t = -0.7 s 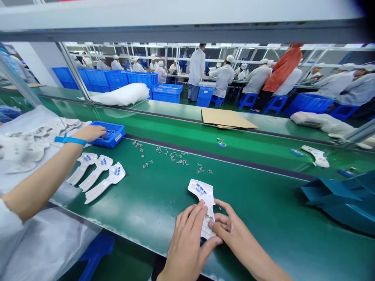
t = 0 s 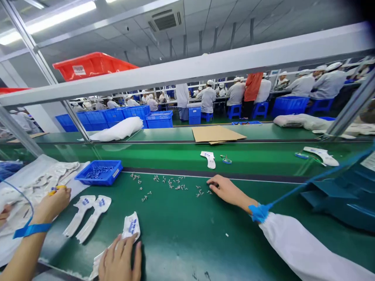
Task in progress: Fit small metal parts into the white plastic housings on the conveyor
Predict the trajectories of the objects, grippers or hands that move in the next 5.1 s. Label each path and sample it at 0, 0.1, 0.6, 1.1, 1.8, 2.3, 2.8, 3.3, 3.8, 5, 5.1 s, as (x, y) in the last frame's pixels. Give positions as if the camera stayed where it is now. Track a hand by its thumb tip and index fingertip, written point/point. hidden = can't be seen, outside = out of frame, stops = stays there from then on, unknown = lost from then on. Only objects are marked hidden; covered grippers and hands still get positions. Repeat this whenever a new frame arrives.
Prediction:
white plastic housing: (126, 237) (142, 240) (168, 245) (202, 253) (200, 259) stops
small metal spring part: hidden hidden hidden (205, 221) (201, 250) (209, 273) (210, 275) (210, 273) (211, 274) hidden hidden
left hand: (136, 246)/(137, 236) (153, 254)/(155, 243) unknown
right hand: (210, 184)/(207, 182) (211, 194)/(208, 191) (212, 195)/(208, 186) (206, 219)/(206, 226) (198, 245)/(202, 258) (208, 263)/outside (209, 266)/outside (209, 266)/outside (211, 266)/(210, 266) (201, 191)/(198, 189) (200, 193)/(198, 191)

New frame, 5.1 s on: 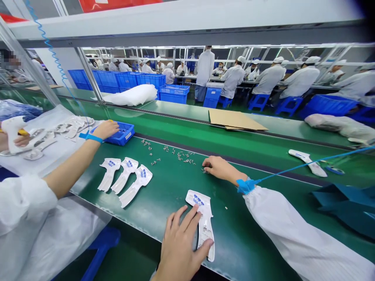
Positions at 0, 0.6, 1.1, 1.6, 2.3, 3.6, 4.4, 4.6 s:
white plastic housing: (203, 217) (208, 219) (206, 221) (207, 222) (206, 212) (201, 212) (224, 172) (235, 147)
small metal spring part: hidden hidden hidden (203, 176) (208, 222) (206, 226) hidden hidden
left hand: (210, 238)/(203, 215) (207, 240)/(203, 215) (207, 240)/(203, 215) (207, 239)/(203, 215) (203, 226)/(210, 223) (212, 241)/(207, 216) (159, 207)/(158, 191) (141, 203)/(139, 190)
right hand: (206, 168)/(204, 167) (197, 169)/(195, 168) (204, 174)/(200, 176) (207, 175)/(203, 176) (207, 224)/(208, 231) (207, 225)/(212, 226) (215, 179)/(214, 183) (237, 152)/(233, 153)

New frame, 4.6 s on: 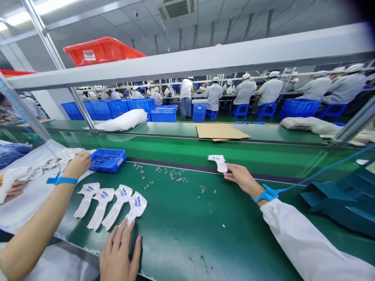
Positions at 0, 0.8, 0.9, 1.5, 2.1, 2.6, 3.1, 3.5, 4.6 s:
white plastic housing: (219, 162) (233, 168) stops
white plastic housing: (134, 212) (198, 232) stops
small metal spring part: hidden hidden (205, 213) (200, 243) (202, 240) (204, 243) hidden hidden hidden
small metal spring part: hidden hidden hidden hidden hidden hidden hidden (199, 199) (208, 242)
left hand: (135, 236)/(133, 221) (202, 267)/(203, 239) (194, 255)/(196, 231) (197, 247)/(202, 253) (212, 261)/(202, 232) stops
right hand: (225, 165)/(223, 166) (208, 205)/(205, 208) (209, 215)/(205, 218) (199, 240)/(201, 246) (202, 237)/(207, 247) (203, 239)/(208, 240) (204, 187)/(202, 187) (201, 199)/(201, 204) (207, 238)/(210, 238)

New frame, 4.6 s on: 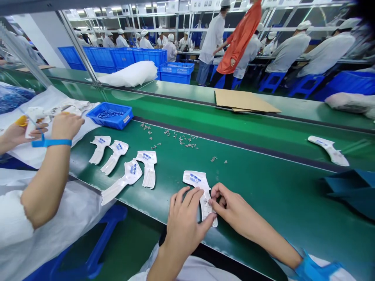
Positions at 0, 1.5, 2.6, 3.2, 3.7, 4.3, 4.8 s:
white plastic housing: (203, 192) (336, 146) stops
white plastic housing: (148, 166) (184, 178) (204, 175) (204, 175) (204, 175) (204, 175) (197, 180)
small metal spring part: hidden hidden (237, 167) (238, 165) (239, 161) (211, 180) (203, 187)
left hand: (210, 214)/(204, 192) (193, 212)/(198, 197) (235, 167)/(235, 169) (236, 164)/(234, 167) (234, 156)/(232, 167) (208, 184)/(210, 183) (196, 194)/(194, 179)
right hand: (209, 199)/(212, 199) (231, 164)/(226, 165) (239, 168)/(235, 170) (239, 164)/(236, 169) (246, 166)/(242, 167) (221, 177)/(215, 177) (202, 187)/(202, 192)

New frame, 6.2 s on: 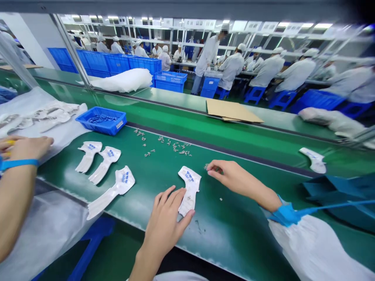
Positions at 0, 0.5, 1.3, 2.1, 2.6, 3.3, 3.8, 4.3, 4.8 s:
white plastic housing: (190, 189) (210, 204) (222, 209) (214, 208) (210, 207) (214, 210) (229, 194) (251, 134) (292, 144)
white plastic housing: (116, 190) (116, 190) (116, 190) (116, 190) (116, 190) (116, 190) (116, 190) (124, 191) (195, 203)
small metal spring part: hidden (225, 168) (216, 223) (211, 213) (210, 211) hidden hidden hidden hidden
left hand: (189, 211)/(188, 192) (202, 229)/(204, 214) (209, 227)/(218, 226) (211, 230)/(207, 206) (211, 231)/(207, 206) (210, 228)/(205, 203) (204, 224)/(203, 197) (121, 208)/(119, 193) (194, 229)/(192, 205)
right hand: (209, 172)/(206, 174) (228, 170)/(225, 166) (214, 224)/(218, 229) (214, 211)/(215, 219) (211, 209)/(214, 216) (211, 207)/(209, 201) (209, 195)/(207, 199) (238, 148)/(235, 144) (212, 164)/(210, 166)

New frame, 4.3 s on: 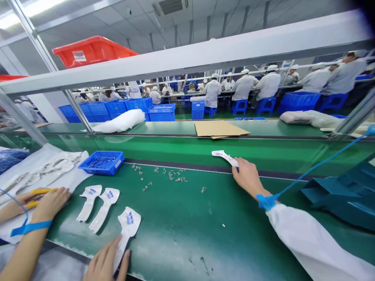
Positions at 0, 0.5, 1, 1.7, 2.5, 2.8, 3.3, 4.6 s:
white plastic housing: (226, 158) (236, 170) stops
white plastic housing: (126, 232) (199, 236) (201, 233) (198, 237) stops
small metal spring part: hidden hidden (205, 242) (199, 248) (200, 247) hidden hidden hidden
small metal spring part: hidden hidden hidden hidden hidden (202, 191) (206, 232) (205, 253)
left hand: (124, 254)/(121, 236) (203, 269)/(195, 238) (198, 250)/(207, 245) (204, 272)/(201, 248) (205, 273)/(202, 250) (202, 268)/(201, 248) (203, 264)/(203, 248) (204, 276)/(203, 253)
right hand: (230, 166)/(228, 162) (209, 186)/(208, 189) (201, 241)/(205, 254) (200, 248)/(207, 260) (203, 247)/(203, 244) (209, 191)/(203, 187) (205, 227)/(206, 235) (206, 251)/(211, 261)

